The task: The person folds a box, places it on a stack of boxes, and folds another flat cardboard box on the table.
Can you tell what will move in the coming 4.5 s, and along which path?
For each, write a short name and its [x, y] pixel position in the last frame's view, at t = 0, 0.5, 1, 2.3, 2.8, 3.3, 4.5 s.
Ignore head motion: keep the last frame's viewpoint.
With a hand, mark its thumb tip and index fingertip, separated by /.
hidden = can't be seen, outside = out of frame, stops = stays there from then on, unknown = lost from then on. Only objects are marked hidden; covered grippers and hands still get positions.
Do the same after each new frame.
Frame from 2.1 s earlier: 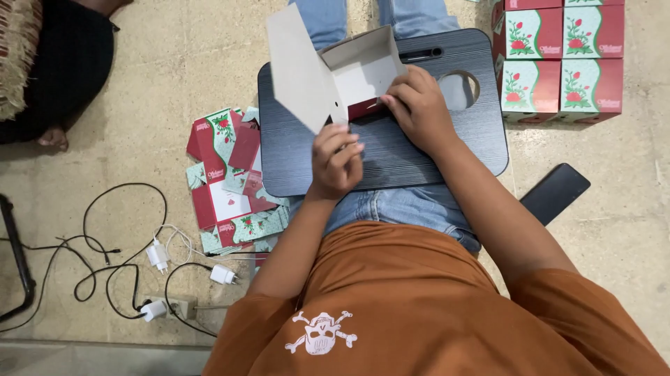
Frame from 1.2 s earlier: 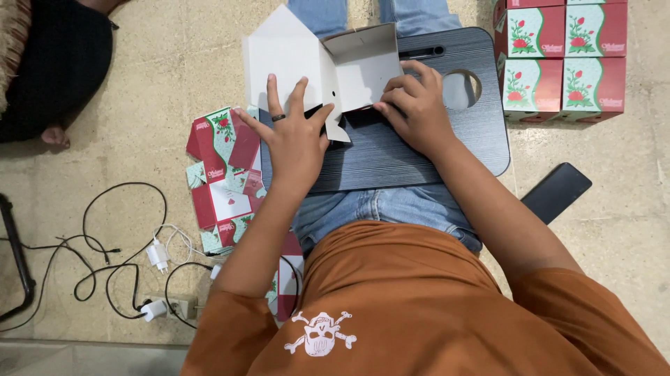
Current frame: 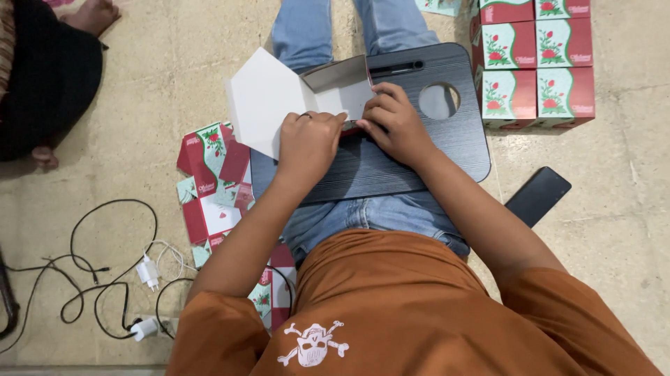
red and mint floral cardboard box: [322, 96] [325, 97] [356, 89] [353, 110] [360, 108] [360, 111] [371, 116]
left hand: [338, 122]/[343, 121] [341, 133]/[355, 116] [342, 127]/[352, 120] [320, 95]/[313, 66] [314, 78]/[323, 69] [321, 80]/[318, 103] [343, 93]/[338, 96]
right hand: [357, 119]/[363, 121] [364, 116]/[364, 112] [388, 104]/[390, 69] [388, 37]/[376, 43] [381, 55]/[378, 52] [423, 44]/[362, 57] [375, 69]/[382, 82]

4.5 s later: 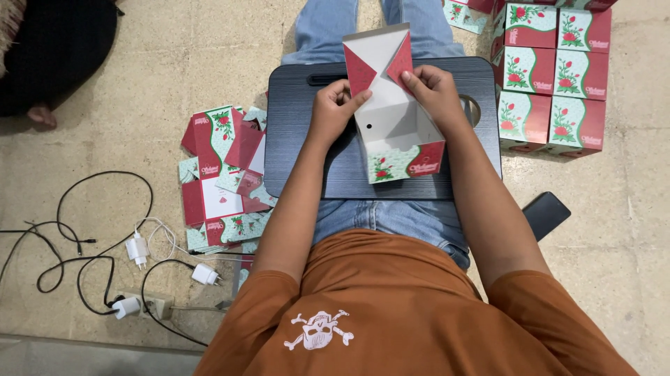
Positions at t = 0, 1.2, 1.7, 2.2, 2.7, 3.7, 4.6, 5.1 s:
red and mint floral cardboard box: [393, 120] [381, 137] [372, 132] [380, 136] [376, 141] [369, 134] [380, 129] [398, 111]
left hand: [368, 93]/[363, 95] [361, 85]/[365, 76] [367, 87]/[356, 68] [360, 83]/[370, 68] [356, 82]/[366, 69] [347, 72]/[344, 55] [355, 77]/[340, 100] [379, 96]/[348, 57]
right hand: [403, 73]/[407, 87] [402, 78]/[392, 74] [389, 84]/[386, 78] [387, 82]/[380, 74] [387, 84]/[378, 70] [390, 79]/[387, 58] [400, 65]/[406, 79] [408, 62]/[409, 68]

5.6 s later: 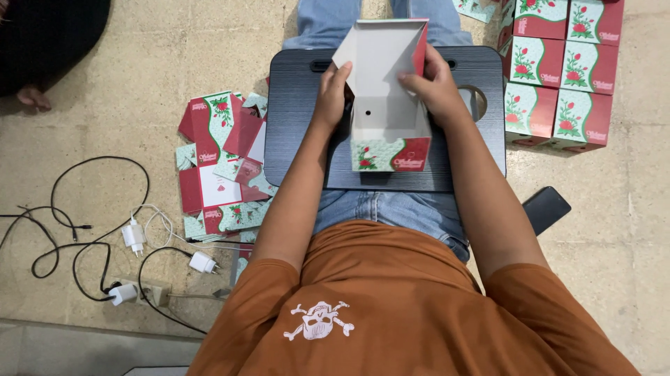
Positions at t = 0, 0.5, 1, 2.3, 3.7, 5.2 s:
red and mint floral cardboard box: [389, 110] [392, 108] [400, 106] [388, 69] [359, 66] [361, 73]
left hand: [348, 64]/[357, 53] [343, 58]/[344, 33] [359, 66]/[362, 36] [399, 119]/[354, 63] [372, 100]/[313, 48] [365, 98]/[319, 64]
right hand: [401, 76]/[403, 45] [453, 41]/[435, 32] [478, 39]/[428, 32] [431, 69]/[435, 64] [384, 98]/[386, 52] [410, 74]/[391, 58]

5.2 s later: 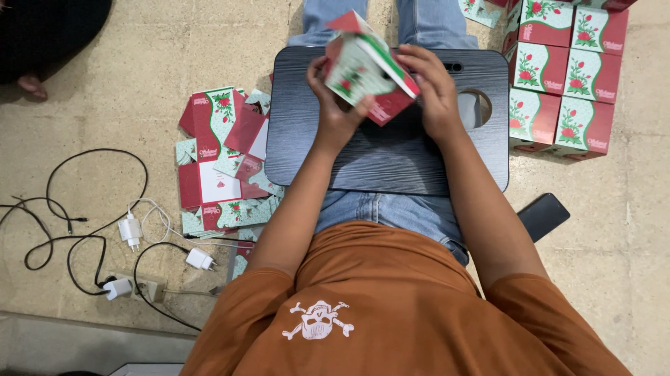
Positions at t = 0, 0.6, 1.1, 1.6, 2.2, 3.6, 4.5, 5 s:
red and mint floral cardboard box: [368, 73] [401, 72] [405, 72] [386, 78] [383, 79] outside [557, 18] [563, 10]
left hand: [372, 98]/[326, 62] [403, 116]/[388, 78] [405, 118]/[383, 80] [382, 103]/[349, 56] [381, 101]/[349, 56] [367, 80]/[351, 55] [375, 84]/[365, 62] [375, 85]/[371, 68]
right hand: [417, 75]/[399, 59] [420, 69]/[415, 47] [423, 69]/[419, 45] [412, 86]/[402, 49] [406, 106]/[396, 48] [472, 14]/outside [553, 34]/[549, 44] [565, 25]/[553, 27]

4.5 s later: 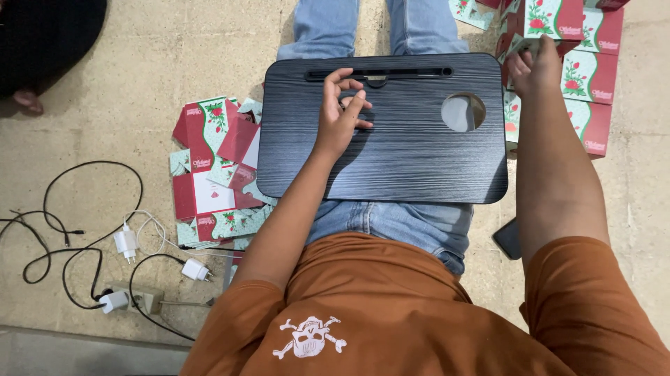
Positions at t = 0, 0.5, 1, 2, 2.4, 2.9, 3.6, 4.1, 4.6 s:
flat floral cardboard box blank: [238, 160] [238, 160] [238, 160] [229, 153] [227, 154] [217, 139] [319, 132] [342, 137] [339, 139]
left hand: [362, 94]/[352, 72] [362, 95]/[358, 78] [357, 107]/[360, 96] [219, 169]/[188, 171] [221, 169]/[192, 170] [166, 121]/[160, 131] [376, 77]/[375, 75] [395, 98]/[398, 71] [395, 101]/[404, 92]
right hand: [545, 36]/[542, 45] [557, 27]/[546, 29] [489, 37]/[485, 31] [444, 68]/[449, 58] [444, 70]/[448, 59] [443, 71]/[448, 59] [441, 69]/[445, 58] [430, 74]/[440, 64] [408, 127]/[429, 120]

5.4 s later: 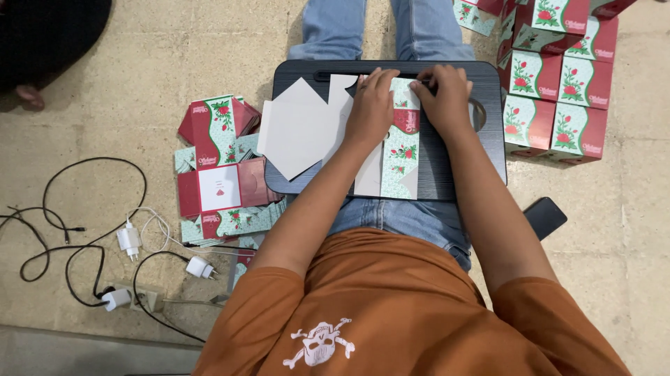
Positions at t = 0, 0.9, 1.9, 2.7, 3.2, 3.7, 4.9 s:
flat floral cardboard box blank: [348, 134] [368, 133] [355, 108] [356, 110] [354, 108] stops
left hand: [389, 93]/[398, 73] [425, 140]/[427, 99] [419, 113]/[418, 85] [409, 108]/[417, 85] [422, 104]/[418, 87] [421, 106]/[419, 84] [420, 113]/[419, 91]
right hand: [413, 82]/[418, 82] [434, 99]/[445, 52] [446, 71]/[444, 74] [426, 81]/[445, 64] [427, 84]/[445, 63] [449, 165]/[453, 125] [411, 128]/[451, 86]

